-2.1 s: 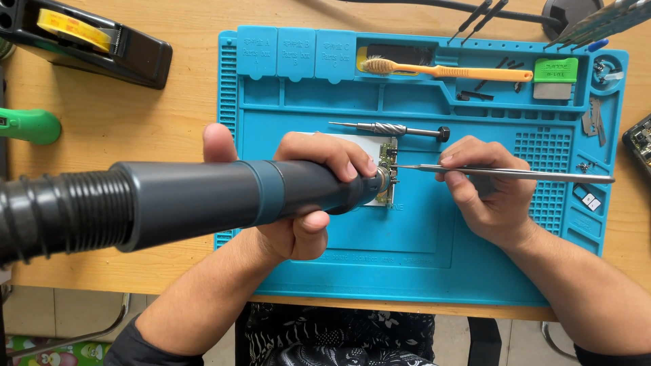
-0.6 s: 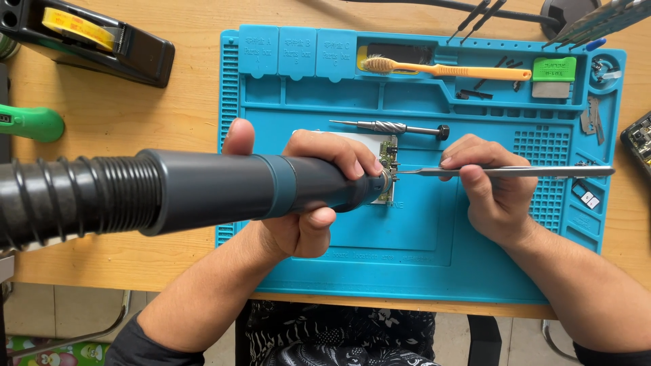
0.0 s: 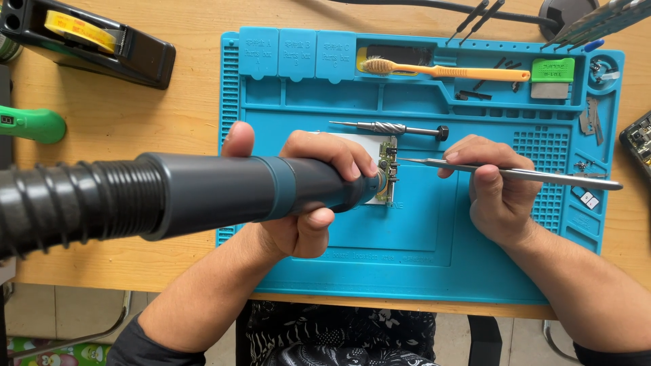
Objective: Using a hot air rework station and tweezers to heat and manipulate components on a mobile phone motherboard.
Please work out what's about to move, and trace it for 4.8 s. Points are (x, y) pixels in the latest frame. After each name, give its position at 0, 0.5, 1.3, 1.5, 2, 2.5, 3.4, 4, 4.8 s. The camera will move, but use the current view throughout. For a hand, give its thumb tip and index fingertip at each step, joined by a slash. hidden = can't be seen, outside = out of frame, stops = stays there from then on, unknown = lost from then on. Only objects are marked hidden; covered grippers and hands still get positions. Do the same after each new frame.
dark gray hot air gun: (261, 189) (257, 188) (248, 193) (269, 197) (263, 201) (268, 196) (276, 203) (270, 201) (276, 199)
metal tweezers: (511, 173) (498, 175) (502, 183) (503, 183) (503, 183) (502, 183) (498, 183) (497, 185) (495, 176)
left hand: (320, 216)/(235, 133) (317, 210)/(232, 133) (317, 213)/(333, 159) (330, 222)/(266, 143) (324, 220)/(267, 145) (326, 218)/(258, 143) (325, 224)/(255, 153) (325, 224)/(340, 169) (327, 222)/(302, 153)
right hand: (484, 170)/(452, 163) (453, 167)/(450, 160) (446, 176)/(441, 172) (448, 176)/(443, 170) (448, 176)/(443, 170) (448, 175)/(442, 171) (445, 176)/(440, 172) (443, 179)/(437, 176) (475, 174)/(451, 151)

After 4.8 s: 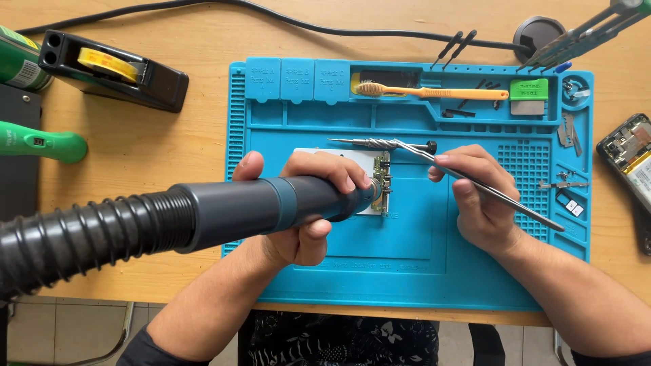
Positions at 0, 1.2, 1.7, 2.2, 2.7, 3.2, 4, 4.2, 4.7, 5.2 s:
dark gray hot air gun: (277, 204) (263, 204) (269, 203) (270, 205) (259, 206) (274, 208) (270, 204) stops
metal tweezers: (479, 185) (480, 191) (484, 187) (488, 181) (496, 180) (491, 181) (492, 182) (490, 183) (493, 182) (472, 193)
left hand: (322, 225)/(299, 163) (315, 223)/(330, 173) (323, 223)/(341, 179) (322, 226)/(321, 171) (315, 225)/(324, 174) (323, 230)/(289, 169) (316, 228)/(269, 164) (318, 227)/(291, 171) (320, 224)/(316, 170) (321, 228)/(324, 173)
right hand: (460, 183)/(439, 163) (434, 191)/(426, 183) (444, 186)/(432, 177) (447, 180)/(437, 173) (454, 178)/(438, 173) (449, 182)/(436, 177) (447, 185)/(433, 178) (446, 185)/(432, 178) (453, 180)/(438, 177) (431, 178)/(427, 170)

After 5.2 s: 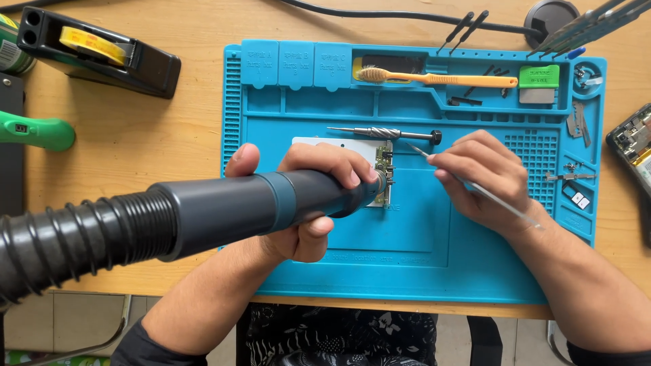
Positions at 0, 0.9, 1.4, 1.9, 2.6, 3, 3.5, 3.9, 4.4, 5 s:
metal tweezers: (477, 187) (437, 178) (499, 160) (509, 196) (507, 211) (498, 226) (513, 197) (502, 195) (503, 176) (499, 179)
silver precision screwdriver: (384, 133) (373, 128) (369, 102) stops
left hand: (324, 223)/(326, 165) (322, 221)/(339, 173) (318, 222)/(254, 150) (327, 221)/(332, 166) (319, 215)/(250, 143) (326, 215)/(339, 169) (329, 224)/(347, 179) (322, 221)/(316, 160) (322, 231)/(339, 178) (328, 227)/(344, 178)
right hand: (435, 171)/(431, 163) (409, 166)/(394, 153) (470, 156)/(447, 135) (469, 189)/(444, 175) (466, 202)/(442, 189) (459, 219)/(436, 201) (478, 192)/(444, 185) (466, 192)/(435, 186) (478, 173)/(442, 182) (469, 176)/(435, 186)

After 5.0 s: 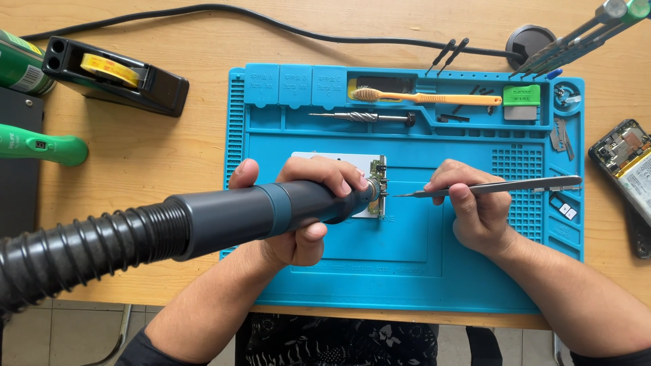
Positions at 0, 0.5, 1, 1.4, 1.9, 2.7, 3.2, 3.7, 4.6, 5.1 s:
left hand: (322, 232)/(338, 187) (318, 231)/(336, 187) (318, 227)/(336, 187) (317, 225)/(274, 168) (321, 230)/(263, 170) (319, 229)/(263, 168) (318, 229)/(263, 168) (318, 230)/(259, 166) (321, 229)/(283, 169) (320, 227)/(274, 166)
right hand: (458, 185)/(427, 195) (459, 185)/(426, 188) (450, 186)/(424, 189) (447, 191)/(424, 190) stops

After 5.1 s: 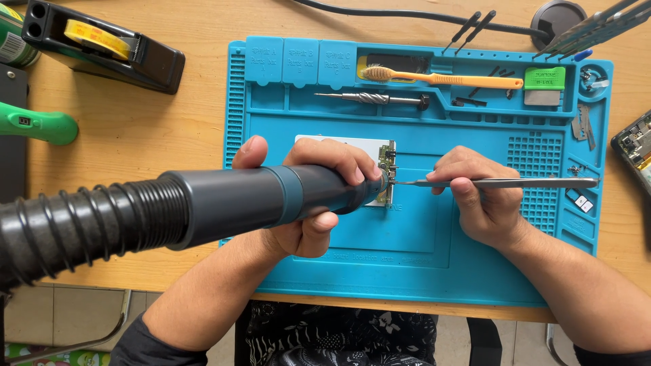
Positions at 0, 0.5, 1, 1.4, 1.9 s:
left hand: (328, 218)/(279, 150) (328, 217)/(280, 151) (330, 219)/(289, 155) (330, 218)/(307, 153) (325, 219)/(259, 149)

